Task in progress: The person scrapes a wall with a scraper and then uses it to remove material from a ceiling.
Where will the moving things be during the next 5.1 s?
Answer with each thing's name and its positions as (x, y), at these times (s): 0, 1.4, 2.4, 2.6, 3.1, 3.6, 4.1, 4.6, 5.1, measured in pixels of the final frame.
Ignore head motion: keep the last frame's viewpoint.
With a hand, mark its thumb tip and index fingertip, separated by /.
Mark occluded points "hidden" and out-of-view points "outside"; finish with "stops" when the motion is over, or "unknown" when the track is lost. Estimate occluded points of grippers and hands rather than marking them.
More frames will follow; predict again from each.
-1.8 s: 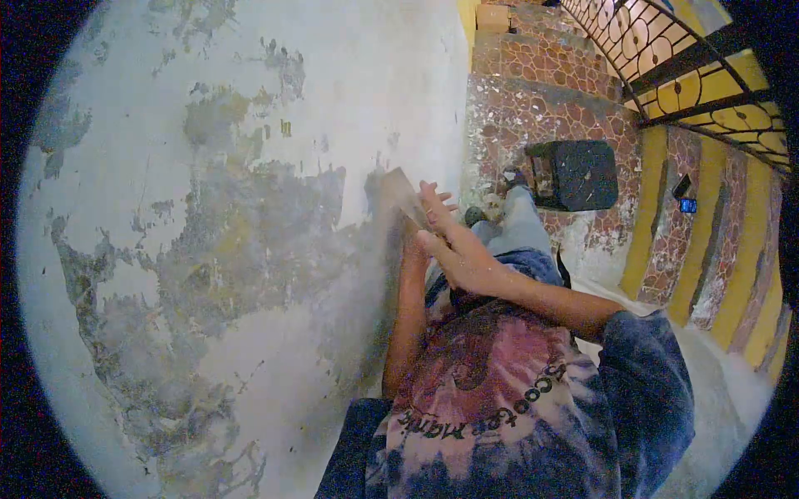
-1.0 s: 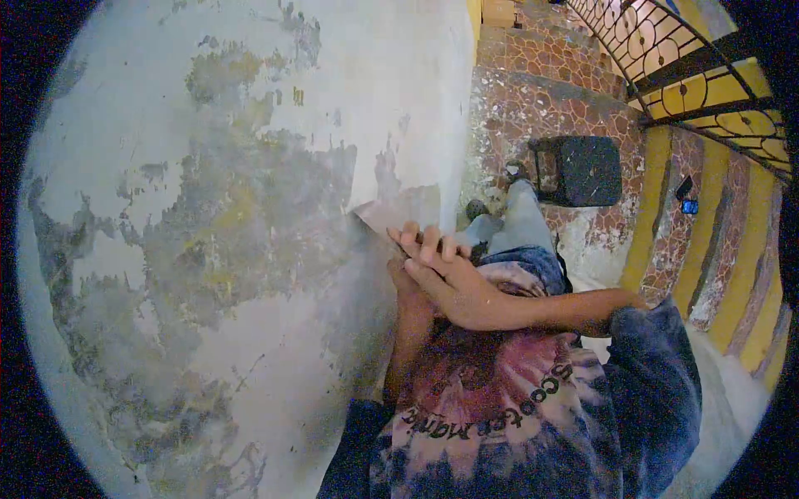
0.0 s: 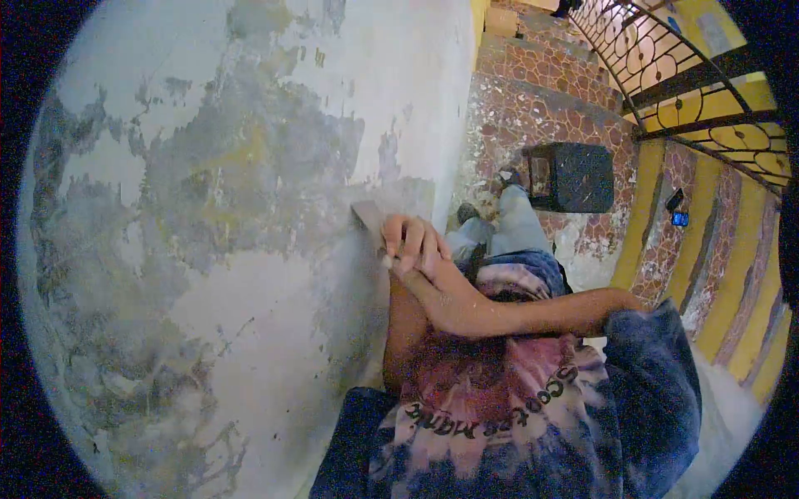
metal scraper with yellow handle: (376, 226) (379, 209) (371, 212) (366, 216) (370, 197) (382, 171) stops
left hand: (380, 252)/(386, 249) (384, 216)/(394, 212) (373, 231)/(383, 234) (369, 193)/(379, 195) (383, 215)/(387, 217) (386, 181)/(395, 185) (385, 181)/(398, 178) (393, 178)/(403, 177) (398, 193)/(400, 174)
right hand: (402, 260)/(399, 254) (393, 243)/(400, 228) (392, 264)/(390, 251) (388, 269)/(388, 255) (386, 244)/(392, 238) (394, 212)/(393, 198) (403, 197)/(406, 183) (406, 203)/(400, 186) (403, 210)/(399, 196)

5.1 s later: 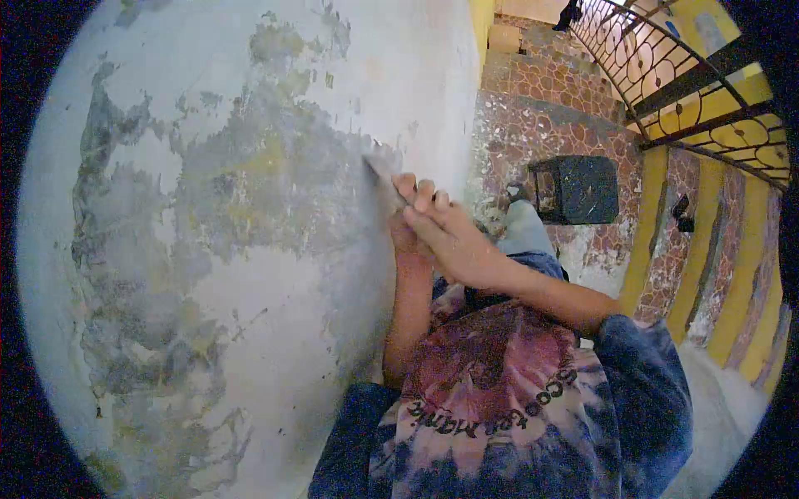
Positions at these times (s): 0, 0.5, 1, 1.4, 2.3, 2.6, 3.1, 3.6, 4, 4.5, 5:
metal scraper with yellow handle: (387, 178) (393, 154) (398, 155) (409, 145) (413, 135) (412, 124) (411, 173) (407, 170) (391, 130) (376, 156) (383, 168)
left hand: (402, 202)/(404, 184) (398, 182)/(404, 172) (407, 184)/(411, 172) (414, 175)/(417, 163) (419, 158)/(420, 147) (416, 149)/(422, 135) (418, 198)/(422, 186) (411, 195)/(419, 181) (396, 176)/(403, 145) (394, 187)/(401, 168) (516, 181)/(530, 168)
right hand: (406, 218)/(403, 206) (406, 196)/(406, 192) (412, 190)/(411, 185) (416, 186)/(415, 188) (417, 169)/(418, 164) (419, 158)/(419, 152) (414, 208)/(419, 194) (418, 195)/(414, 200) (396, 180)/(401, 153) (385, 203)/(397, 187) (402, 214)/(425, 193)

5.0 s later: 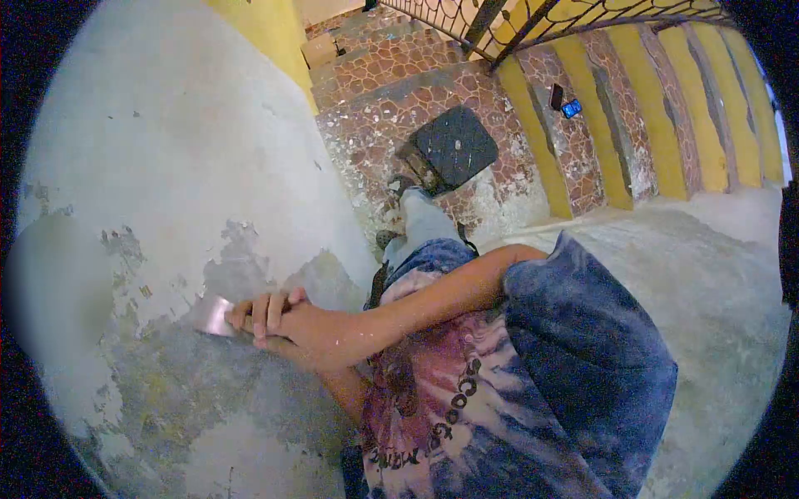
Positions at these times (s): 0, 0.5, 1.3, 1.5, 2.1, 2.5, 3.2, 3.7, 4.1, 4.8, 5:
metal scraper with yellow handle: (226, 321) (205, 310) (197, 320) (196, 333) (200, 322) (186, 286) (221, 291) (219, 286) (216, 283) (236, 270) (229, 236)
left hand: (341, 237)/(342, 220) (324, 242)/(323, 230) (216, 311)/(212, 320) (215, 319)/(211, 329) (229, 328)/(210, 314) (226, 312)/(205, 287) (256, 314)/(236, 284) (250, 298)/(233, 282) (239, 302)/(224, 281) (258, 277)/(250, 259) (253, 247)/(251, 233)
right hand: (267, 338)/(267, 317) (241, 346)/(223, 331) (239, 349)/(202, 315) (242, 358)/(203, 321) (242, 346)/(215, 318) (231, 329)/(219, 303) (255, 322)/(242, 298) (254, 322)/(240, 297) (247, 312)/(241, 291) (250, 282)/(257, 277) (246, 264)/(263, 268)

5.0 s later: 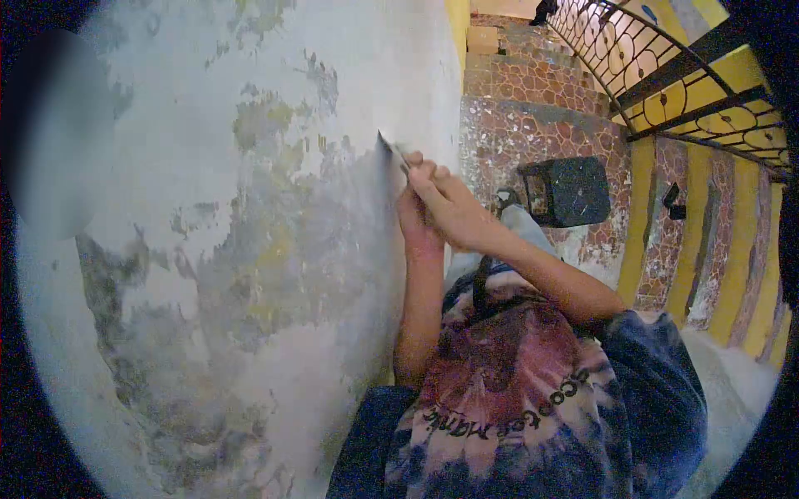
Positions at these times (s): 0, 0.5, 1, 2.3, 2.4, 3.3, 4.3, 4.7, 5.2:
metal scraper with yellow handle: (397, 153) (400, 149) (406, 131) (378, 190) (377, 162) (399, 138) (422, 164) (373, 178) (373, 137)
left hand: (411, 176)/(414, 163) (414, 171)/(415, 158) (414, 150)/(420, 139) (386, 207)/(393, 195) (390, 208)/(399, 192) (405, 149)/(417, 134) (434, 183)/(451, 171) (372, 226)/(408, 192) (434, 243)/(393, 212)
right hand: (413, 187)/(414, 200) (416, 168)/(417, 186) (423, 151)/(419, 173) (389, 230)/(391, 202) (386, 216)/(392, 191) (404, 167)/(406, 130) (445, 190)/(433, 152) (395, 223)/(384, 174) (387, 186)/(386, 144)

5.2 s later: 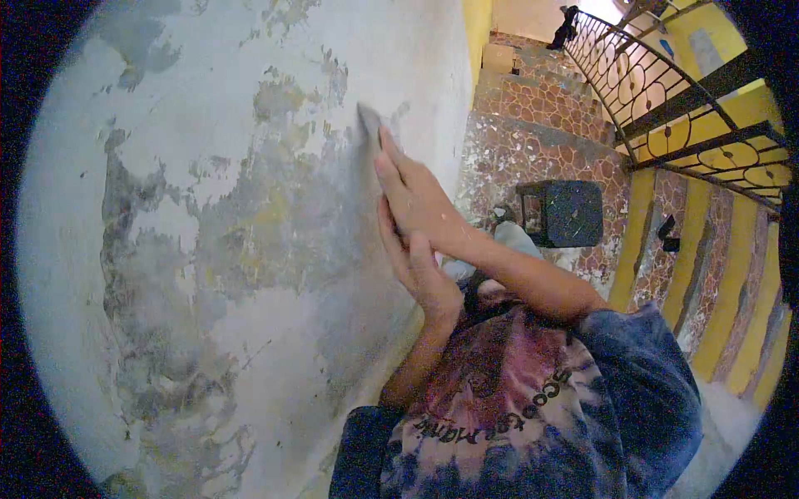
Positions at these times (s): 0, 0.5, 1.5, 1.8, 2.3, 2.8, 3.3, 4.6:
metal scraper with yellow handle: (373, 131) (373, 168) (409, 151) (442, 150) (428, 181) (394, 154) (393, 152) (403, 152)
left hand: (418, 235)/(384, 204) (434, 232)/(388, 198) (452, 223)/(419, 184) (455, 204)/(467, 186) (435, 166)/(456, 157) (410, 155)/(429, 159) (399, 152)/(423, 148) (417, 166)/(430, 153)
right hand: (380, 177)/(385, 140) (391, 211)/(388, 157) (423, 195)/(429, 144) (465, 199)/(458, 161) (468, 191)/(463, 190) (430, 162)/(426, 170) (424, 171)/(435, 182) (436, 178)/(423, 165)

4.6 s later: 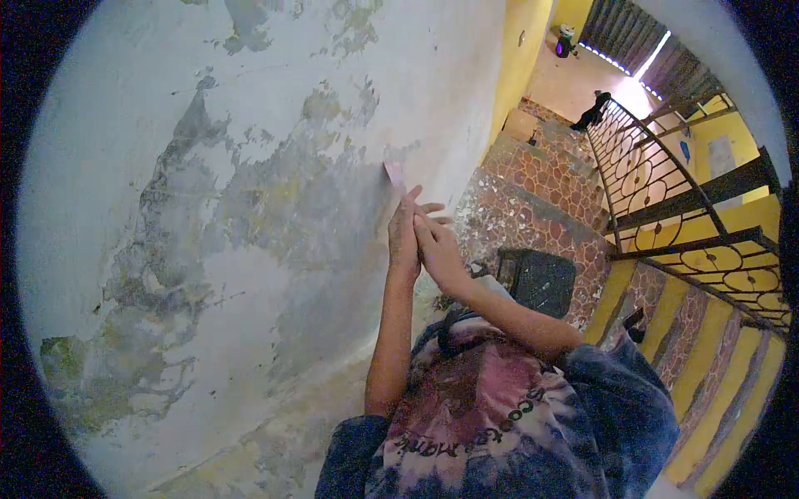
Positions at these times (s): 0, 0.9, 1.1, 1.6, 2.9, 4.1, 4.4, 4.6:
metal scraper with yellow handle: (401, 183) (446, 225) (456, 218) (443, 203) (396, 231) (394, 252) (400, 244) (399, 228)
left hand: (409, 199)/(423, 192) (449, 216)/(459, 213) (458, 205)/(465, 204) (447, 195)/(457, 193) (395, 230)/(413, 213) (395, 250)/(416, 251) (397, 239)/(422, 243) (397, 230)/(419, 231)
right hand: (421, 214)/(414, 200) (470, 230)/(465, 238) (469, 232)/(462, 228) (473, 210)/(465, 208) (402, 256)/(398, 235) (422, 269)/(403, 256) (424, 263)/(408, 248) (409, 247)/(400, 236)

